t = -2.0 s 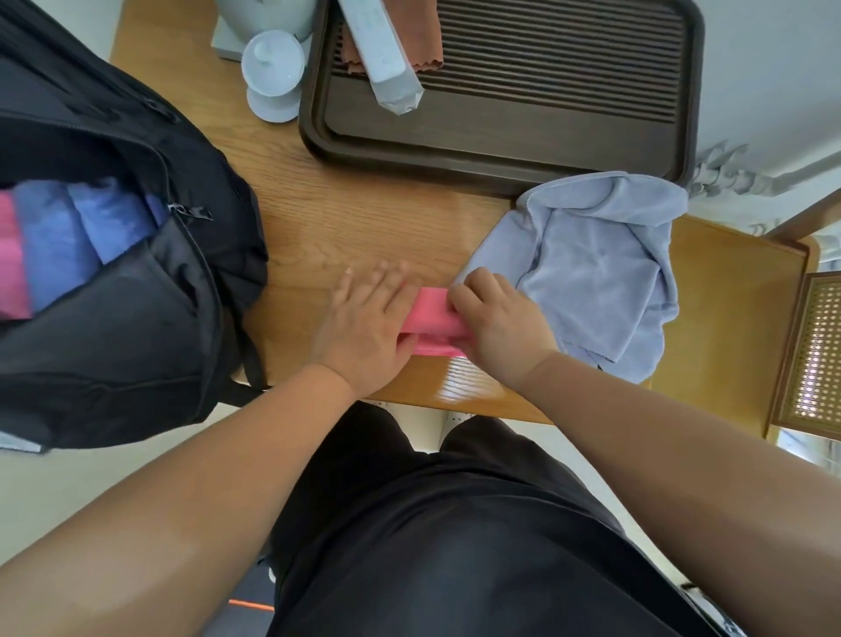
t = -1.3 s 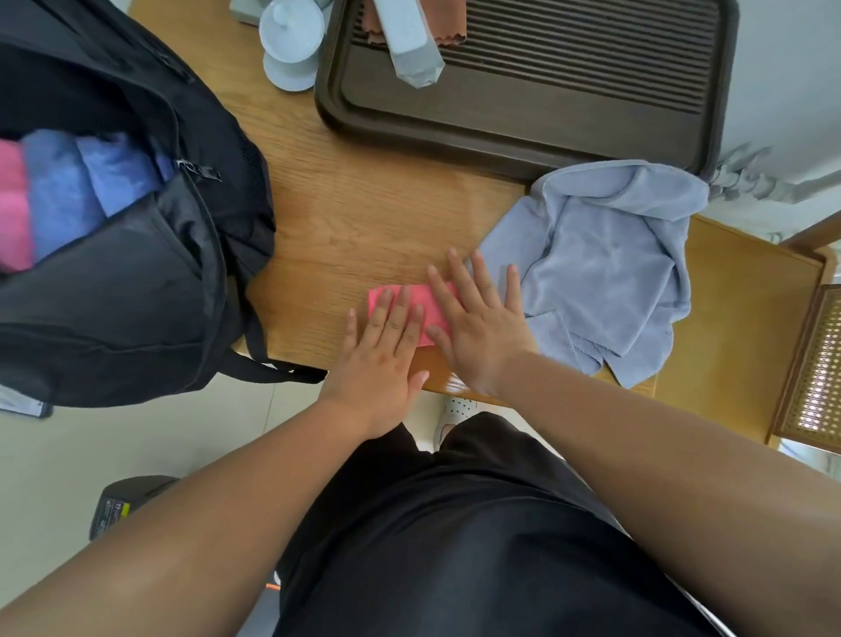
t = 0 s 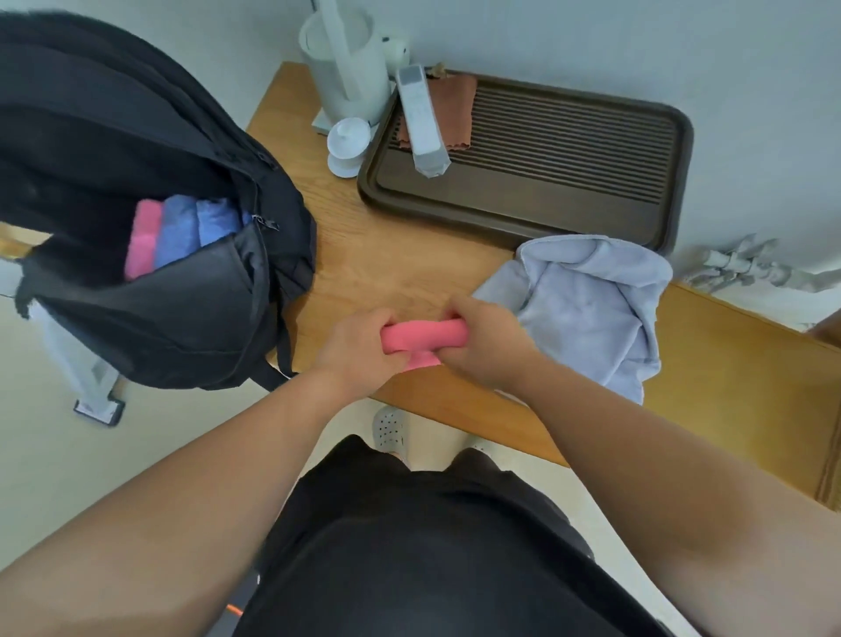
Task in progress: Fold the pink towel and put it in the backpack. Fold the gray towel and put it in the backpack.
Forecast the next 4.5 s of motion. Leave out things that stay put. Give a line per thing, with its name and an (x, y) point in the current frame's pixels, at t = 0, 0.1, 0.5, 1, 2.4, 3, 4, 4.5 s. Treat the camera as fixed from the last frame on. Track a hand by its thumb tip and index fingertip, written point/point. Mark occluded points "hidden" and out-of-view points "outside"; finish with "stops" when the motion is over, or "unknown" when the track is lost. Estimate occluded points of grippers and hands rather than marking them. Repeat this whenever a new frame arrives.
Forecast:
pink towel: (423, 339) (418, 331) (341, 241) (102, 207) (121, 232) (123, 234) (136, 231) (136, 231)
left hand: (413, 352)/(398, 338) (403, 342)/(392, 334) (325, 256)/(327, 229) (79, 178)/(83, 155) (42, 309)/(68, 265) (18, 322)/(24, 259) (97, 278)/(132, 250) (388, 348)/(403, 307)
right hand: (439, 350)/(444, 329) (435, 324)/(444, 295) (355, 191)/(375, 169) (39, 154)/(119, 141) (117, 236)/(104, 229) (108, 252)/(111, 203) (165, 245)/(186, 233) (469, 390)/(501, 369)

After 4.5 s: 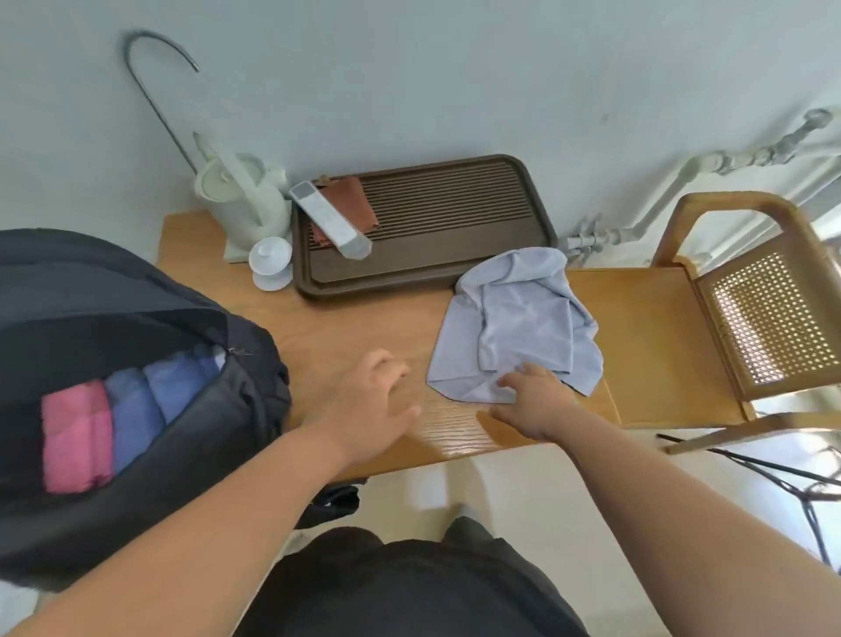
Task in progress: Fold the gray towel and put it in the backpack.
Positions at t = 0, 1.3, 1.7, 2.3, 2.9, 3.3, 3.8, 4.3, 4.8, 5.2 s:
gray towel: (515, 326) (512, 324) (528, 334) (536, 388) (547, 463) (514, 420) (481, 395) (465, 369) (472, 365) (470, 372)
left hand: (421, 399)/(412, 362) (475, 247)/(493, 261) (448, 250)/(476, 265) (435, 328)/(452, 333) (396, 440)/(406, 448) (368, 406)/(375, 416) (356, 354)/(360, 353) (363, 333)/(348, 312) (379, 407)/(352, 392) (375, 467)/(342, 467)
right hand: (487, 409)/(498, 381) (528, 357)/(543, 363) (641, 246)/(638, 265) (651, 360)/(654, 366) (666, 432)/(676, 424) (639, 363)/(617, 368) (566, 317)/(562, 322) (506, 320)/(521, 283) (503, 380)/(497, 317) (501, 370)/(491, 317)

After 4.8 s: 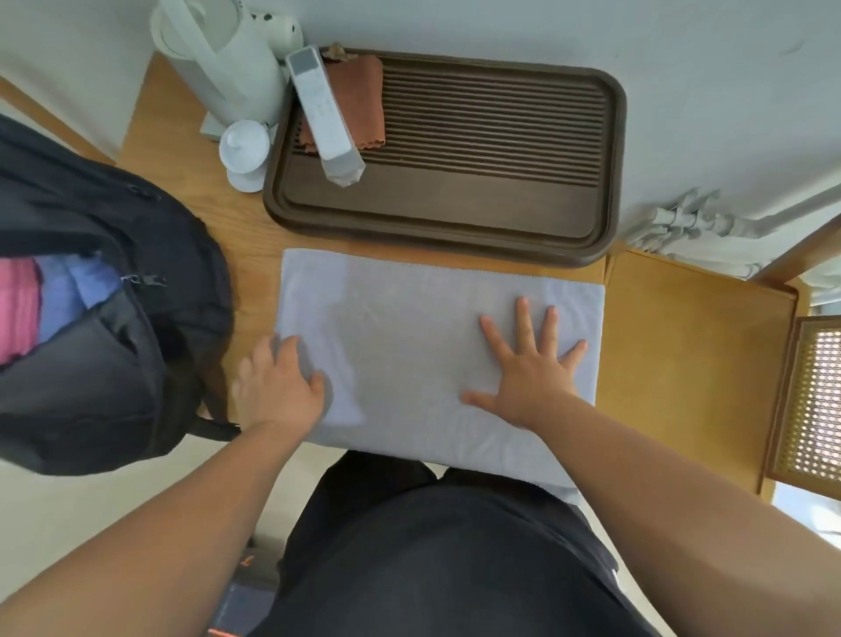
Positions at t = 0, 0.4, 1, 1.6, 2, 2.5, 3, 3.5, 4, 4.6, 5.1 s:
gray towel: (434, 361) (431, 367) (414, 375) (375, 381) (348, 382) (405, 375) (472, 374) (486, 371) (475, 362) (373, 347) (376, 348)
left hand: (314, 373)/(293, 345) (291, 432)/(263, 418) (280, 420)/(271, 425) (268, 428)/(242, 443) (232, 417)/(215, 433) (327, 441)/(303, 452) (494, 474)/(482, 482) (491, 430)/(470, 409) (457, 428)/(424, 347) (341, 407)/(320, 329) (409, 447)/(379, 437)
right hand: (463, 391)/(489, 313) (465, 380)/(480, 311) (290, 354)/(276, 311) (286, 314)/(289, 284) (230, 268)/(241, 245) (307, 243)/(305, 245) (507, 269)/(497, 277) (522, 342)/(541, 299) (456, 397)/(479, 312) (357, 352)/(377, 290) (399, 341)/(409, 297)

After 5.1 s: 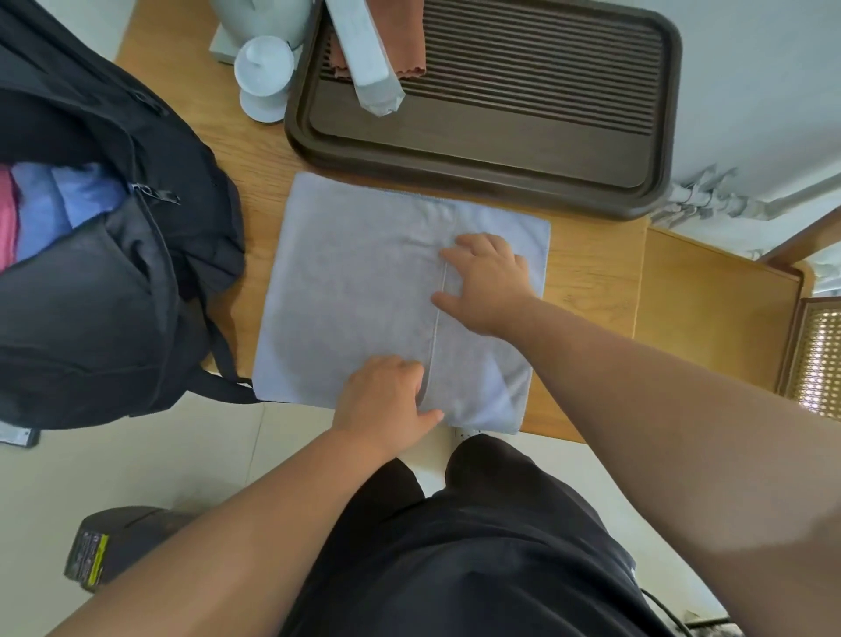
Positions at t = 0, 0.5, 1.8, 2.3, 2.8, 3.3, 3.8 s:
gray towel: (405, 299) (403, 300) (434, 303) (436, 308) (445, 310) (447, 325) (444, 328)
left hand: (443, 403)/(411, 391) (414, 402)/(409, 403) (507, 406)/(503, 415) (485, 392)/(465, 353) (458, 384)/(431, 283) (423, 301)/(413, 244) (380, 245)/(384, 226)
right hand: (433, 290)/(444, 245) (416, 288)/(439, 241) (525, 301)/(533, 254) (486, 317)/(490, 252) (506, 386)/(504, 276) (528, 277)/(523, 246) (535, 268)/(533, 261)

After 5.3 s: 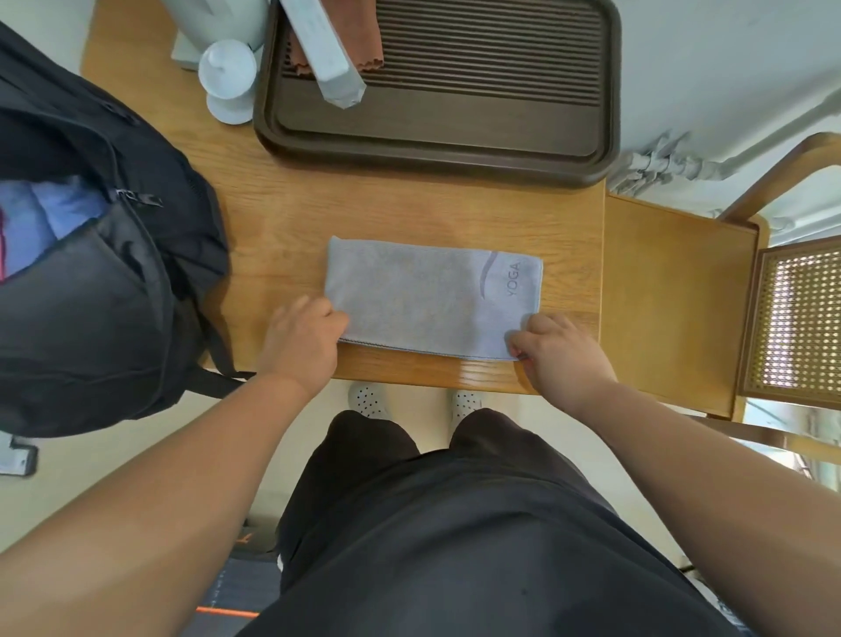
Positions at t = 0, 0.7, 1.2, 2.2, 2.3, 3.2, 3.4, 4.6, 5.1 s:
gray towel: (432, 299) (431, 301) (431, 301) (422, 301) (428, 299) (501, 298) (513, 299) (497, 303) (483, 317)
left hand: (314, 344)/(326, 342) (399, 311)/(365, 248) (390, 305)/(364, 247) (347, 288)/(338, 282) (353, 290)/(335, 274) (542, 292)/(539, 279) (527, 305)/(509, 280) (514, 334)/(478, 267) (468, 327)/(429, 270)
right hand: (534, 360)/(522, 356) (441, 303)/(478, 254) (438, 302)/(478, 254) (402, 293)/(438, 243) (421, 292)/(448, 240) (557, 297)/(525, 289) (551, 295)/(526, 287) (515, 313)/(518, 260) (506, 310)/(480, 239)

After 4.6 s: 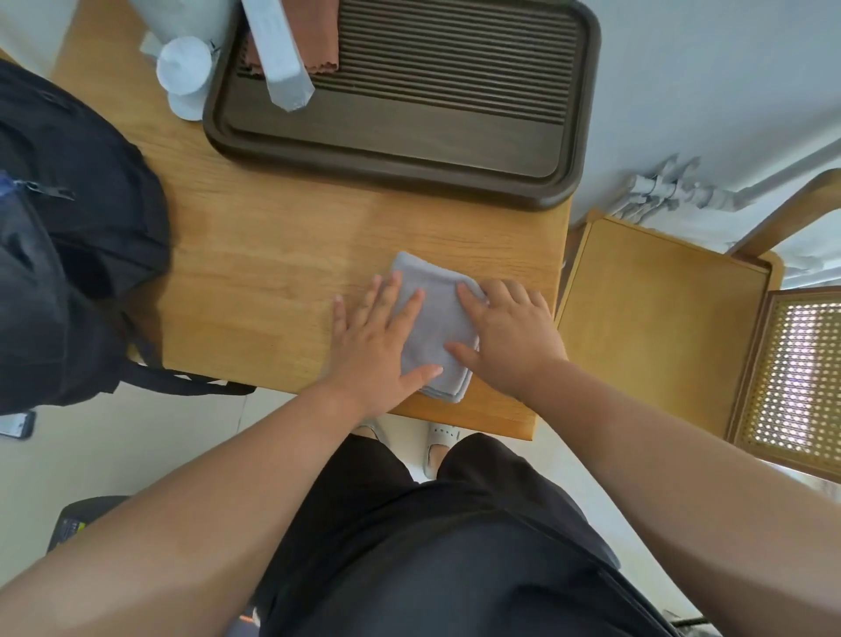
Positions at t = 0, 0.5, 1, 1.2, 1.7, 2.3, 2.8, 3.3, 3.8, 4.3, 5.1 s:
gray towel: (432, 326) (417, 339) (418, 345) (416, 315) (411, 318) (397, 321) (403, 322) (409, 322) (432, 332) (358, 196) outside
left hand: (441, 361)/(414, 285) (401, 348)/(370, 283) (394, 335)/(377, 313) (382, 294)/(389, 276) (399, 384)/(391, 315) (391, 385)/(393, 324) (389, 297)/(369, 251) (394, 299)/(387, 266) (409, 348)/(403, 323) (309, 192)/(280, 159) outside
right hand: (447, 339)/(462, 282) (439, 335)/(418, 257) (441, 340)/(422, 287) (451, 293)/(438, 273) (458, 340)/(441, 290) (391, 295)/(401, 260) (408, 294)/(422, 246) (402, 304)/(422, 266) (440, 353)/(458, 309) (408, 119)/(458, 28) outside

